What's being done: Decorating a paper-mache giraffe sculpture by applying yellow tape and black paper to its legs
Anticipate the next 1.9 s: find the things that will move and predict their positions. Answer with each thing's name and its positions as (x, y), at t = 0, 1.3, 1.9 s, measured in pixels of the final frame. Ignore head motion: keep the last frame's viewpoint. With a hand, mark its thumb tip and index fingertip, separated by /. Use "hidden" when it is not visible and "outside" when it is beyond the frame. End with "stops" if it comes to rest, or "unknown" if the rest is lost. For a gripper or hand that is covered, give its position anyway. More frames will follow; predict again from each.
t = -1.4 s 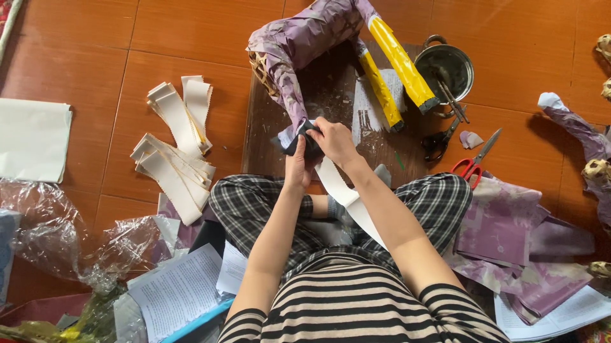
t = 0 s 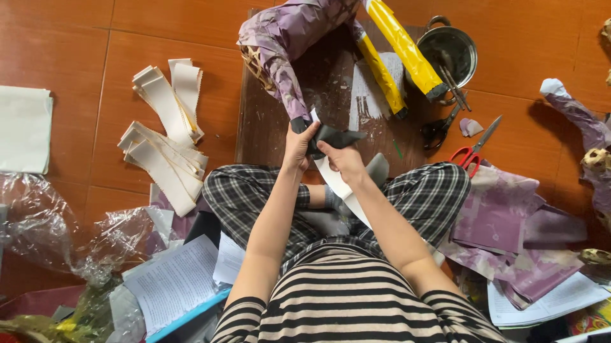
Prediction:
black paper piece: (323, 138) (307, 137) (302, 138)
right hand: (323, 149)/(329, 154) (305, 131)/(310, 128) (308, 125)/(304, 114)

